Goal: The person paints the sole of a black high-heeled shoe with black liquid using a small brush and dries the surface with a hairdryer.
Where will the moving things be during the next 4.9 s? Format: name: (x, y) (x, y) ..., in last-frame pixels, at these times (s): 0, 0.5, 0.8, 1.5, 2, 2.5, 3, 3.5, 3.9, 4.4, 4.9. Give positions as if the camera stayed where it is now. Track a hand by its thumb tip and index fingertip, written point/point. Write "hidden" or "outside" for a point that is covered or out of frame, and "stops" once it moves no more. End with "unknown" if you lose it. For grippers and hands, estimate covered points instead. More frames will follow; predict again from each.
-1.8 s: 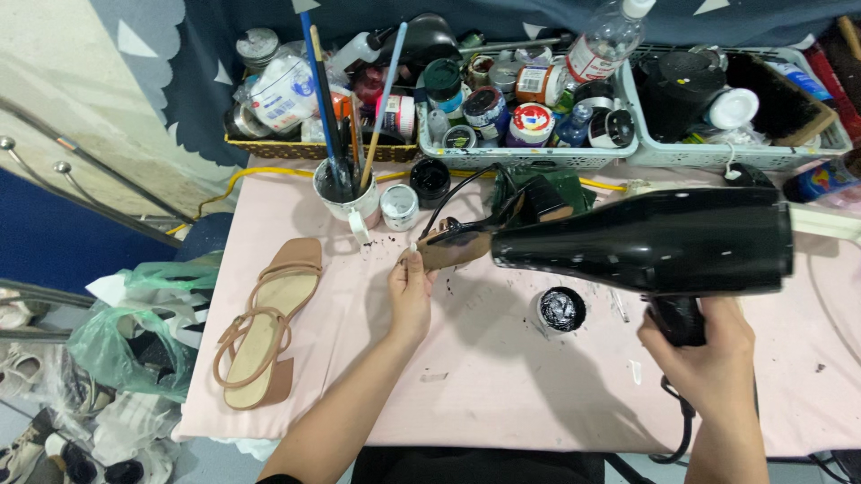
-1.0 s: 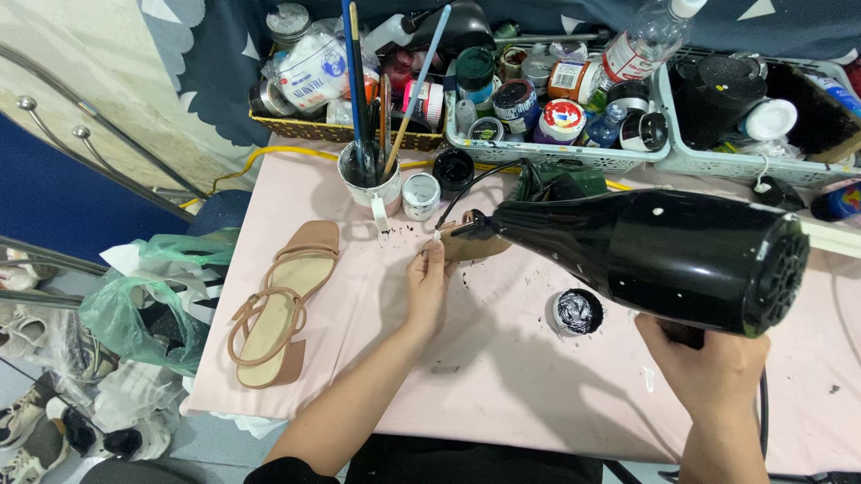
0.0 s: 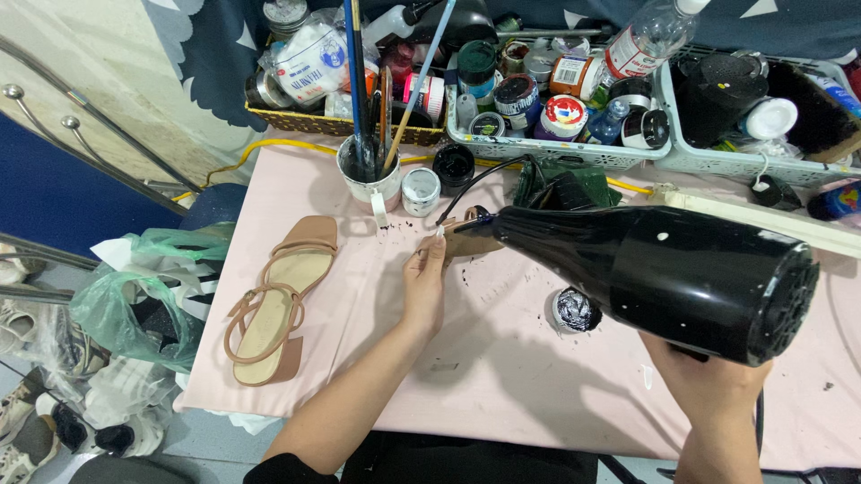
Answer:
black and tan high-heeled sandal: (482, 231) (478, 229) (477, 229) (472, 228) (500, 219) (480, 226) (498, 219) (501, 219) (499, 219) (495, 221) (467, 232)
black hairdryer: (673, 277) (670, 281) (664, 277) (660, 282) (733, 271) (676, 259) (718, 249) (746, 241) (735, 227) (702, 234) (654, 255)
left hand: (436, 239)/(453, 232) (431, 238)/(444, 231) (429, 238)/(441, 235) (431, 237)/(442, 233) (423, 236)/(435, 236) stops
right hand: (637, 307)/(681, 283) (636, 312)/(687, 282) (628, 309)/(676, 283) (623, 311)/(675, 280) (698, 323)/(727, 311) (639, 295)/(686, 269) (691, 304)/(721, 289) (715, 304)/(745, 285) (709, 289)/(737, 275) (681, 293)/(707, 278) (624, 285)/(665, 263)

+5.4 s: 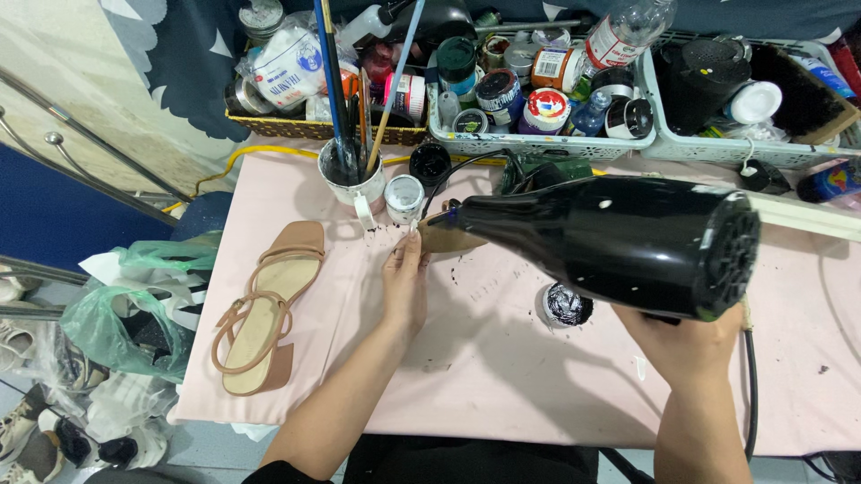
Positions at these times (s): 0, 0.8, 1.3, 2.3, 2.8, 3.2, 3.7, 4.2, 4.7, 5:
black and tan high-heeled sandal: (455, 229) (494, 212) (499, 214) (509, 204) (504, 194) (507, 204) (515, 202) (524, 195) stops
black hairdryer: (628, 243) (750, 212) (753, 274) stops
small thin paintbrush: (620, 277) (620, 277) (620, 277) (673, 286) (702, 333) (687, 336) (645, 340) (668, 348) (702, 308) (652, 316)
small open jar of black paint: (566, 305) (566, 305) (566, 305) (566, 305) (566, 305) (566, 305) (566, 305) (584, 323) (594, 324) (594, 324)
left hand: (410, 236)/(425, 230) (410, 234)/(423, 229) (410, 233)/(422, 230) (424, 207)/(432, 204) (417, 145)/(433, 154) (436, 154)/(447, 161) (445, 147)/(448, 164) (462, 136)/(453, 148) (458, 136)/(447, 145) (457, 137)/(446, 145)
right hand: (613, 282)/(649, 258) (717, 280)/(749, 269) (726, 323)/(747, 321) (681, 308)/(661, 287) (702, 334)/(699, 320) (677, 329)/(672, 335) (630, 333)/(628, 333) (651, 338)/(649, 344) (684, 302)/(684, 306) (621, 293)/(633, 299)

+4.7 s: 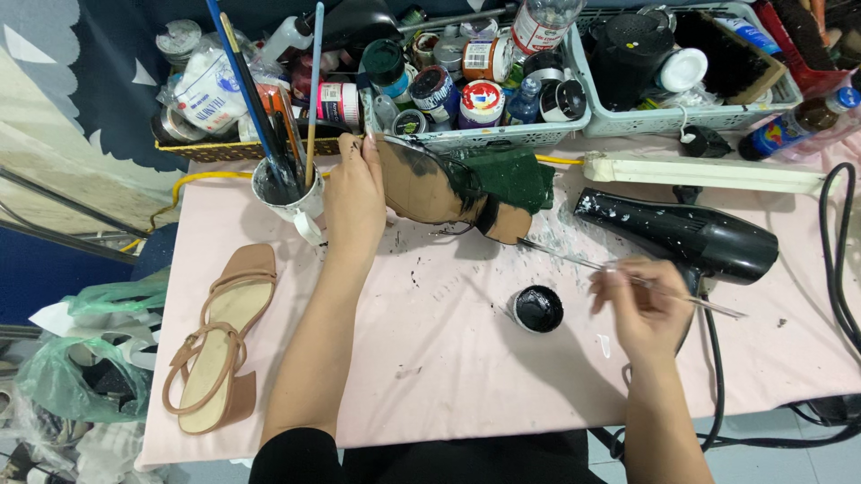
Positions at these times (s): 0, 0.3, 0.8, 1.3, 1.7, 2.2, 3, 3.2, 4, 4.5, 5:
small thin paintbrush: (630, 277) (586, 292) (575, 294) (576, 293) (578, 292) (618, 301) (602, 261) (602, 264) (572, 291) (563, 295) (575, 286)
small open jar of black paint: (537, 309) (537, 309) (537, 309) (537, 309) (537, 309) (537, 309) (535, 249) stops
right hand: (616, 274)/(617, 277) (558, 273)/(569, 277) (550, 275)/(560, 275) (548, 272)/(562, 271) (551, 264)/(560, 270) (595, 293)/(601, 300) (579, 253)/(594, 259) (581, 255)/(595, 264) (543, 266)/(558, 268) (537, 277)/(554, 278) (546, 265)/(562, 270)

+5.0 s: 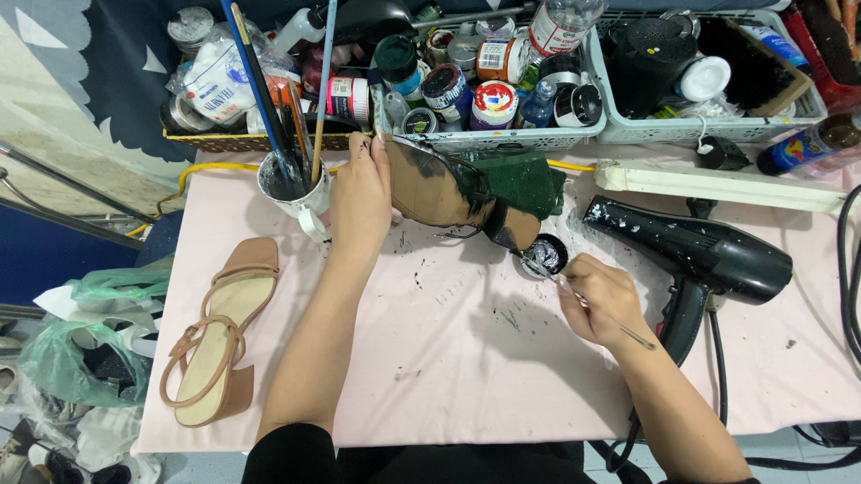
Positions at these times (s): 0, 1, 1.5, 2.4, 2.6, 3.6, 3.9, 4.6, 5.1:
small thin paintbrush: (583, 298) (593, 302) (600, 267) (590, 289) (594, 293) (597, 294) (595, 288) (599, 290) (610, 280)
right hand: (554, 275)/(571, 282) (567, 278)/(581, 287) (574, 260)/(585, 265) (572, 272)/(580, 276) (571, 272)/(587, 279) (566, 266)/(582, 277) (566, 262)/(578, 271) (577, 264)/(588, 279) (585, 258)/(596, 270)

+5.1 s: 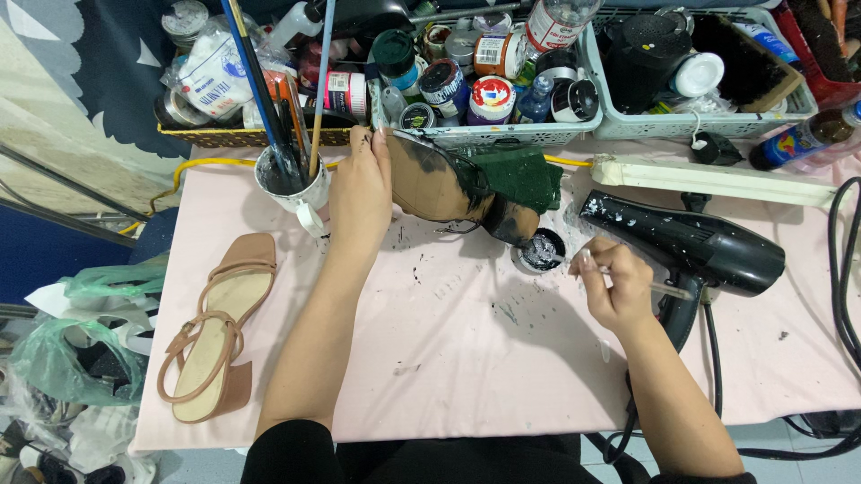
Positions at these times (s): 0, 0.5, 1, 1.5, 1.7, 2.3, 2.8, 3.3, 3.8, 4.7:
black and tan high-heeled sandal: (459, 187) (458, 187) (460, 187) (460, 187) (459, 187) (459, 186) (458, 186) (458, 186) (459, 189) (521, 239)
small thin paintbrush: (608, 273) (611, 259) (610, 267) (601, 275) (595, 277) (589, 284) (574, 289) (579, 290) (608, 298) (478, 145)
left hand: (382, 133)/(375, 143) (381, 134)/(374, 144) (383, 134)/(375, 144) (385, 134)/(376, 144) (384, 134)/(375, 142) (382, 134)/(375, 142) (385, 134)/(376, 142) (383, 134)/(376, 144) (385, 137)/(378, 145) (443, 223)/(440, 217)
right hand: (584, 251)/(594, 264) (589, 236)/(603, 247) (580, 245)/(592, 260) (572, 252)/(581, 263) (570, 248)/(583, 257) (559, 255)/(575, 267) (555, 265)/(566, 282) (563, 267)/(574, 283) (582, 262)/(583, 281) (456, 159)/(471, 152)

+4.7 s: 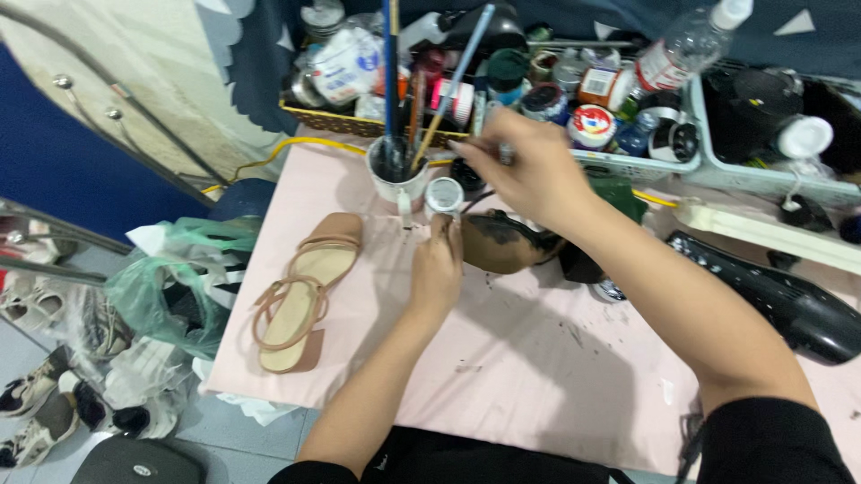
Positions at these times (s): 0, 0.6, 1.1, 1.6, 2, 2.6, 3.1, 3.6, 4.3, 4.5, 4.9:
black and tan high-heeled sandal: (533, 242) (543, 241) (482, 229) (468, 220) (473, 200) stops
small thin paintbrush: (495, 148) (509, 111) (721, 183) (621, 252) (650, 261) (630, 279) (602, 290) (605, 289) (610, 284) (590, 297) (594, 314)
left hand: (456, 224)/(453, 218) (471, 224)/(468, 220) (393, 222)/(395, 221) (380, 191)/(382, 201) (397, 152)/(394, 163) stops
right hand: (473, 160)/(488, 154) (488, 105)/(506, 117) (704, 171)/(713, 187) (598, 247)/(608, 251) (629, 242)/(640, 252) (603, 249)/(617, 260) (577, 266)/(589, 278) (578, 260)/(592, 276) (583, 259)/(595, 269) (569, 272)/(582, 285) (576, 285)/(587, 299)

